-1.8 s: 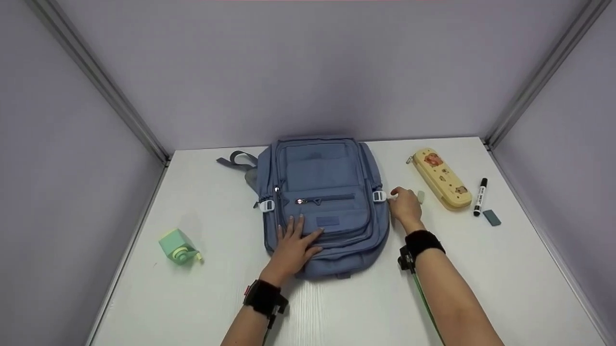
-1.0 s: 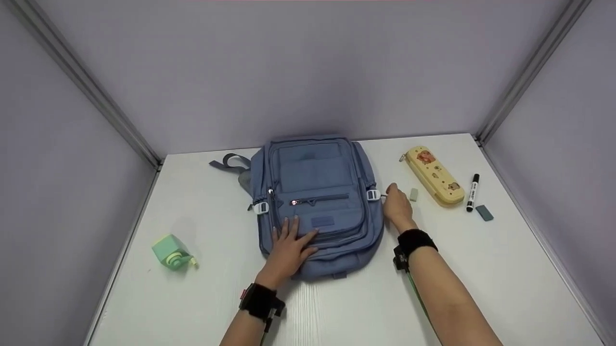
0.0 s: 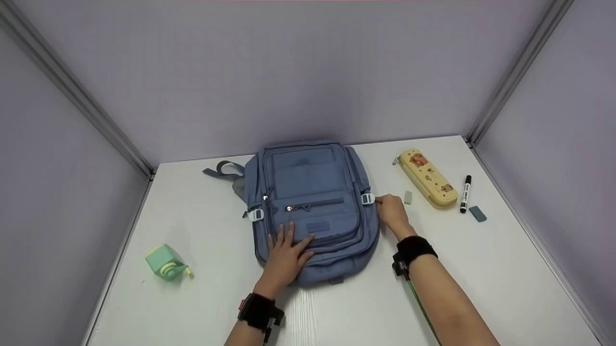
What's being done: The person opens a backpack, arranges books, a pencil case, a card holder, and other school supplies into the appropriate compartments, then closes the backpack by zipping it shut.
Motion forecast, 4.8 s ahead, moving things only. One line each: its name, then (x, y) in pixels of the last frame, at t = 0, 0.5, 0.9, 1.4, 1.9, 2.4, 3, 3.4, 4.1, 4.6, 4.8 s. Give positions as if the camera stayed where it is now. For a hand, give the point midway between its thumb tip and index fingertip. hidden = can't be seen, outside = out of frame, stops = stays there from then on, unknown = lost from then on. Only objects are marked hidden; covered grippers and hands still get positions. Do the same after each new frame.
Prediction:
right hand: (376, 200) (378, 211) (381, 220) (384, 231) (380, 243) (379, 243) (380, 244) (375, 251) (356, 265) (344, 270) (346, 271)

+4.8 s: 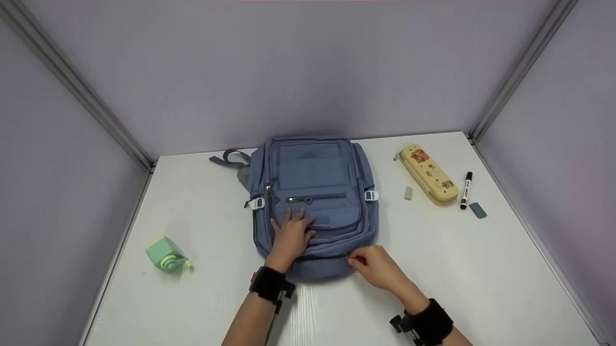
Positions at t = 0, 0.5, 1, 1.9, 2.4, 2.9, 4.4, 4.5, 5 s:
left hand: (314, 224) (337, 259) (334, 258) (312, 261) (300, 262) (293, 263) (275, 259) (274, 259) (259, 257)
right hand: (347, 263) (342, 259) (344, 248) (345, 248) (344, 248) (341, 248) (311, 250) stops

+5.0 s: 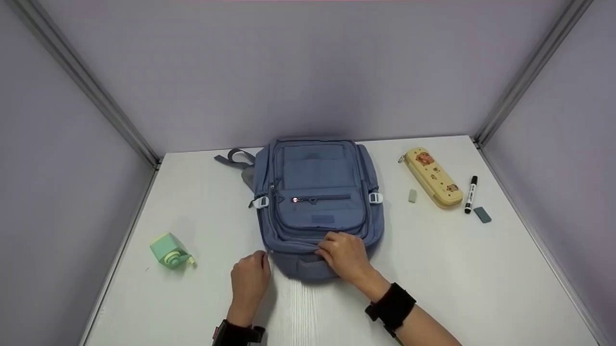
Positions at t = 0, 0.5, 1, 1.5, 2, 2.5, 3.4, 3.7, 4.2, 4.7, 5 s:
left hand: (263, 256) (251, 245) (249, 233) (249, 222) (249, 207) (249, 205) (279, 234) (274, 217) (277, 201) (272, 205) (269, 203)
right hand: (316, 249) (316, 250) (316, 254) (316, 256) (317, 257) (327, 243) (345, 242) stops

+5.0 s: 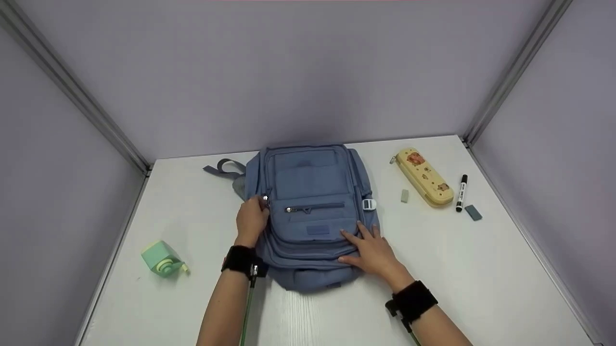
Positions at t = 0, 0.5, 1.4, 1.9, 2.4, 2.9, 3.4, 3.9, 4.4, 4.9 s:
left hand: (263, 209) (263, 213) (263, 228) (264, 244) (262, 242) (267, 243) (266, 250) (265, 257) (283, 260) (298, 258)

